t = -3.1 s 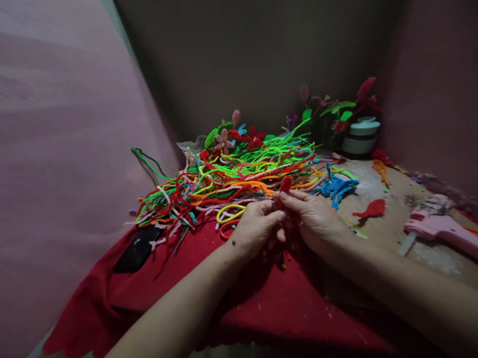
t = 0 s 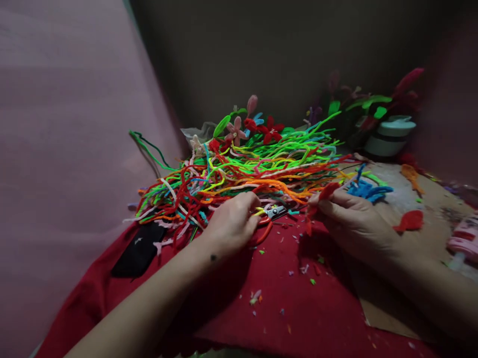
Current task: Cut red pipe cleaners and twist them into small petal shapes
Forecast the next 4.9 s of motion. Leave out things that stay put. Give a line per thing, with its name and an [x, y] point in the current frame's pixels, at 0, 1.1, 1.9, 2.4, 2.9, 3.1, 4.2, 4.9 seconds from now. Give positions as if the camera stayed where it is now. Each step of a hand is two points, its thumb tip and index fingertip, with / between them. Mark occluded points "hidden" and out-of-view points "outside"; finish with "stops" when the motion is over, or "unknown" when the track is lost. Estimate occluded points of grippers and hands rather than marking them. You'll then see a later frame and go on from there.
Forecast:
red pipe cleaner petal: [323, 196] [353, 186] [364, 193] [363, 194] [361, 194] [353, 186] [325, 197] [307, 218]
scissors with red and yellow handles: [263, 217] [293, 240] [313, 271] [313, 271] [318, 274] [280, 246] [244, 226] [244, 226]
left hand: [257, 215]/[260, 212] [290, 255]/[298, 231] [307, 289]/[315, 262] [309, 287]/[317, 271] [322, 289]/[320, 284] [284, 252]/[281, 251] [315, 220]/[309, 225] [323, 205]/[313, 215]
right hand: [318, 202]/[313, 202] [342, 197]/[345, 192] [359, 207]/[355, 206] [360, 209]/[356, 207] [351, 209]/[353, 207] [345, 195]/[346, 194] [315, 202]/[328, 199] [304, 226]/[311, 234]

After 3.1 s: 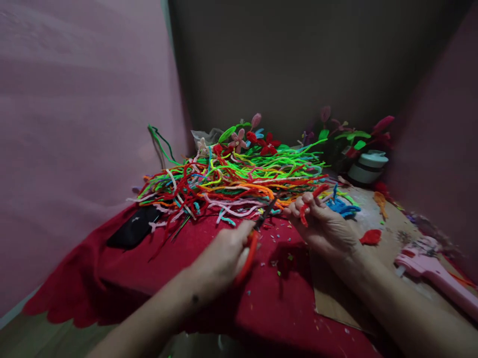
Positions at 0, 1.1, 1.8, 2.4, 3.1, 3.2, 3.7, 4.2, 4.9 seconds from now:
red pipe cleaner petal: [315, 195] [299, 204] [281, 218] [282, 218] [281, 216] [282, 216] [281, 214] [282, 216] [296, 207]
scissors with red and yellow handles: [254, 234] [228, 217] stops
left hand: [258, 243]/[257, 243] [288, 221]/[283, 226] [294, 208]/[286, 216] [292, 210]/[286, 215] [287, 213]/[277, 219] [286, 213]/[277, 220] [281, 217]/[277, 222] [280, 222]/[277, 223] [286, 222]/[292, 215]
right hand: [308, 201]/[311, 201] [291, 208]/[301, 207] [277, 224]/[282, 232] [280, 223]/[288, 232] [281, 227]/[287, 230] [281, 228]/[287, 231] [277, 219]/[283, 222] [278, 229]/[280, 223] [289, 211]/[294, 209]

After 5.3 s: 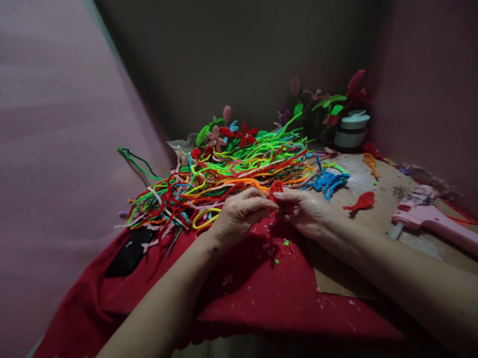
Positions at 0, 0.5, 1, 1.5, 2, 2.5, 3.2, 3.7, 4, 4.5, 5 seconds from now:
red pipe cleaner petal: [276, 192] [267, 196] [266, 196] [266, 199] [268, 193] [265, 200] [271, 194] [273, 200] [263, 188] stops
left hand: [271, 210]/[277, 210] [264, 210]/[279, 209] [261, 208]/[263, 214] [261, 213]/[265, 217] [269, 205]/[260, 195] [273, 214]/[269, 214] [273, 206]/[269, 212] [271, 205]/[270, 213] [262, 198]/[261, 203] [264, 204]/[264, 206] [266, 205]/[265, 206]
right hand: [274, 195]/[280, 193] [268, 211]/[277, 200] [267, 204]/[267, 205] [265, 208]/[269, 214] [267, 199]/[271, 200] [266, 203]/[274, 212] [266, 194]/[274, 203] [272, 190]/[275, 197] [265, 199]/[271, 207] [268, 192]/[271, 194] [264, 196]/[267, 198]

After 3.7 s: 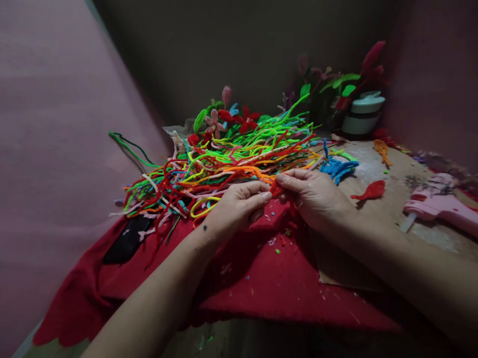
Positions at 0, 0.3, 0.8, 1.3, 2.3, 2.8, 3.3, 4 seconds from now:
red pipe cleaner petal: [276, 188] [266, 176] [265, 176] [265, 178] [268, 175] [274, 182] [269, 190] [266, 191]
left hand: [274, 194]/[272, 203] [263, 186]/[262, 192] [266, 192]/[265, 194] [268, 194]/[267, 195] [265, 189]/[264, 187] [268, 198]/[266, 200] [264, 201]/[263, 205] [260, 186]/[265, 180]
right hand: [275, 177]/[278, 185] [268, 187]/[273, 196] [271, 179]/[273, 182] [266, 183]/[270, 186] [269, 185]/[268, 188] [268, 185]/[269, 191] [265, 189]/[266, 195] [260, 203]/[263, 207]

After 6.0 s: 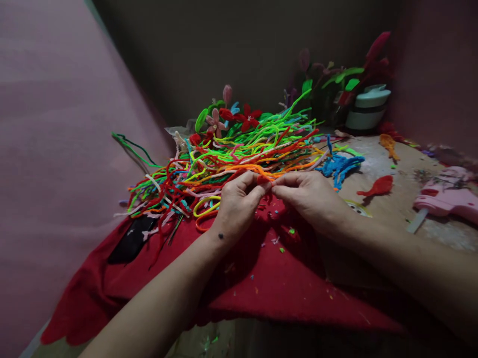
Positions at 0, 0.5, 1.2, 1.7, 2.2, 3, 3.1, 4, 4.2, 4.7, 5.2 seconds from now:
red pipe cleaner petal: [269, 187] [267, 187] [268, 193] [266, 197] [267, 200] [267, 202] [267, 201] [267, 196] [267, 198] [276, 179] [280, 174]
left hand: [272, 185]/[270, 190] [272, 189]/[265, 201] [276, 189]/[269, 195] [270, 187]/[267, 190] [273, 192]/[269, 199] [267, 188]/[268, 193] [268, 189]/[269, 196] [268, 187]/[266, 194] [270, 184]/[266, 193] [273, 196]/[269, 206] [282, 193]/[273, 201]
right hand: [275, 193]/[274, 200] [272, 195]/[275, 203] [265, 204]/[264, 209] [264, 205]/[274, 212] [268, 209]/[274, 212] [265, 208]/[274, 219] [264, 209]/[274, 219] [265, 206]/[277, 216] [264, 204]/[276, 214] [269, 187]/[282, 199] [273, 184]/[278, 188]

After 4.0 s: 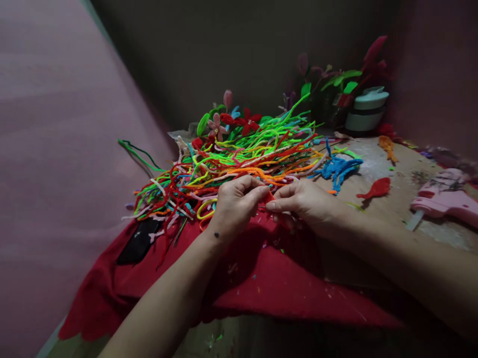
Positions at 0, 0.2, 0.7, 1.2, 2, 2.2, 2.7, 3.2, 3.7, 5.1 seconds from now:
red pipe cleaner petal: [267, 199] [267, 201] [276, 182] [279, 178] [281, 181] [281, 181] [279, 182] [277, 187] [284, 184] [290, 178]
left hand: [268, 190]/[266, 197] [269, 188]/[266, 196] [273, 198]/[269, 208] [282, 196]/[273, 204] [277, 197]/[273, 191] [278, 197]/[273, 192] [280, 195]/[275, 203] [275, 195]/[271, 202] [277, 196]/[272, 197] [263, 187]/[264, 183]
right hand: [265, 208]/[276, 219] [264, 207]/[276, 216] [269, 190]/[282, 202] [272, 187]/[278, 191] [272, 189]/[279, 192] [274, 186]/[281, 194] [276, 183]/[278, 192] [279, 181]/[277, 193] [275, 190]/[277, 193] [276, 185]/[282, 190]

